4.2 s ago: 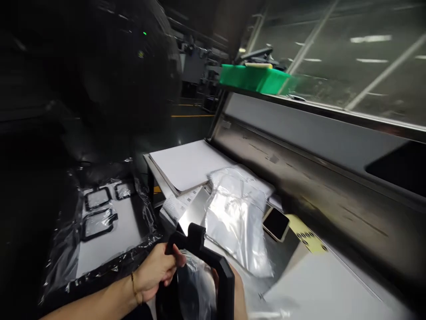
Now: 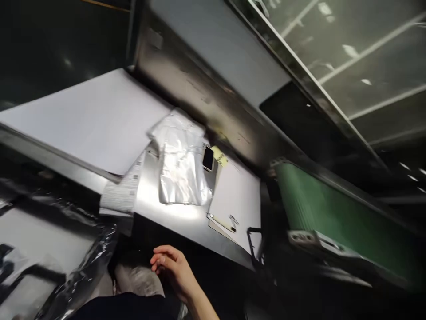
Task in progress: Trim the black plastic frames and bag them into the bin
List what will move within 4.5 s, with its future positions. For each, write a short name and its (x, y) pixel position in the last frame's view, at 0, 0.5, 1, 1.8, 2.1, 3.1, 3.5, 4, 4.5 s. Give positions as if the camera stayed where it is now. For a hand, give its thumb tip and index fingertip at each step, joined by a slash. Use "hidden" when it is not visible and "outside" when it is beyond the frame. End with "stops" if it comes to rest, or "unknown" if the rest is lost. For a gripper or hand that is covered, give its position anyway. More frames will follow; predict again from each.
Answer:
black plastic frame: hidden (274, 270) (284, 291) (253, 301) (246, 299) (170, 266) (138, 258) (196, 260) (206, 299)
clear plastic bag: hidden hidden hidden hidden hidden hidden (186, 179) (200, 212) (212, 301)
right hand: (160, 252)/(156, 251) (275, 271)/(274, 266) (278, 302)/(275, 285) (274, 298)/(257, 275) (261, 281)/(246, 264) (200, 216)/(190, 215) (186, 191)/(185, 188) (193, 237)/(198, 227) (224, 285)/(219, 272)

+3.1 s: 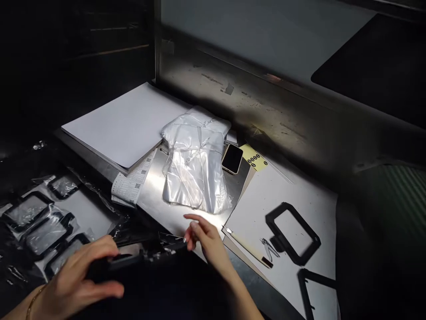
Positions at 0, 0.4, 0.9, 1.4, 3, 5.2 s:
black plastic frame: (136, 258) (121, 238) (175, 243) (168, 259) (109, 300) hidden
clear plastic bag: hidden (193, 178) (183, 193) (170, 259) (131, 274) hidden
left hand: (114, 282)/(114, 251) (98, 216)/(85, 233) (166, 232)/(163, 242) (164, 270)/(160, 289) (74, 274)/(75, 288) unknown
right hand: (192, 217)/(185, 215) (189, 189)/(190, 187) (163, 233)/(178, 225) (192, 312)/(197, 293) (97, 318)/outside (128, 242)/(127, 245)

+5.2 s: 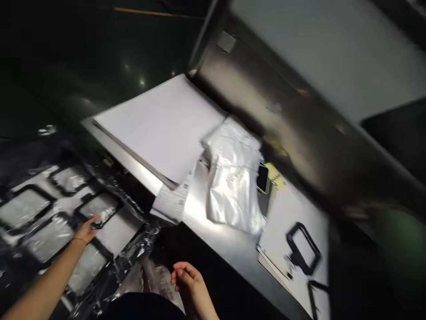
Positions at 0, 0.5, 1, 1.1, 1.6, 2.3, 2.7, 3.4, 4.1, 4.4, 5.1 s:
black plastic frame: (319, 300) (319, 300) outside outside outside outside outside outside outside outside outside
right hand: (177, 266)/(174, 269) outside/(318, 319) outside outside outside outside outside outside outside outside unknown

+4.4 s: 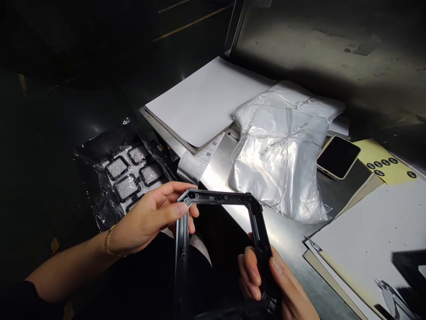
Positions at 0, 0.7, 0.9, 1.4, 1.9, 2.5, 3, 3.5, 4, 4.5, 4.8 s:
black plastic frame: (221, 253) (240, 251) (220, 241) (193, 205) (192, 219) (140, 196) (171, 231) (173, 248) (170, 247) (174, 247) (161, 241)
clear plastic bag: hidden hidden hidden (262, 166) (263, 161) (213, 220) (207, 208) (200, 212) (196, 212) (199, 214) (190, 230)
left hand: (190, 202)/(199, 191) (193, 205)/(208, 182) (178, 230)/(218, 224) (176, 182)/(171, 191) (198, 188)/(202, 187) (171, 184)/(173, 186) (168, 203)/(175, 188) (184, 223)/(195, 203) (172, 214)/(179, 208) (173, 214)/(176, 205) (169, 213)/(173, 204)

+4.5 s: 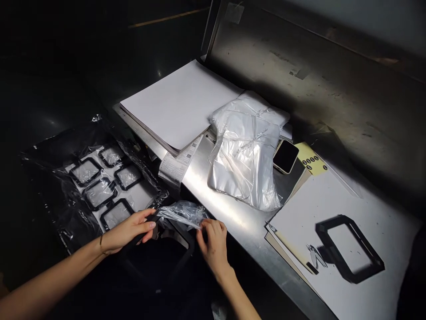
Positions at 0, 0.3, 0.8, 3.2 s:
black plastic frame: (160, 253) (146, 249) (148, 250) (139, 199)
clear plastic bag: (182, 216) (175, 233) (180, 237) (140, 199)
left hand: (157, 220)/(159, 209) (153, 220)/(156, 209) (152, 216)/(155, 214) (136, 199)/(134, 194)
right hand: (195, 234)/(195, 233) (178, 272)/(177, 267) (151, 262)/(142, 250) (160, 160)/(163, 161)

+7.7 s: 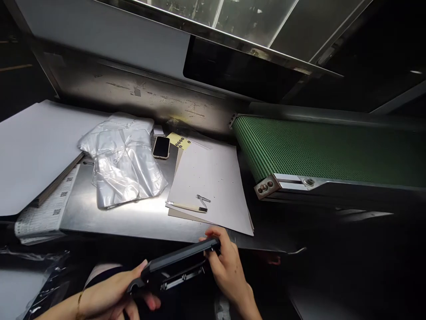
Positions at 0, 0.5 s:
left hand: (149, 262)/(157, 294) (148, 306)/(160, 283)
right hand: (208, 244)/(204, 236) (191, 209)/(191, 201)

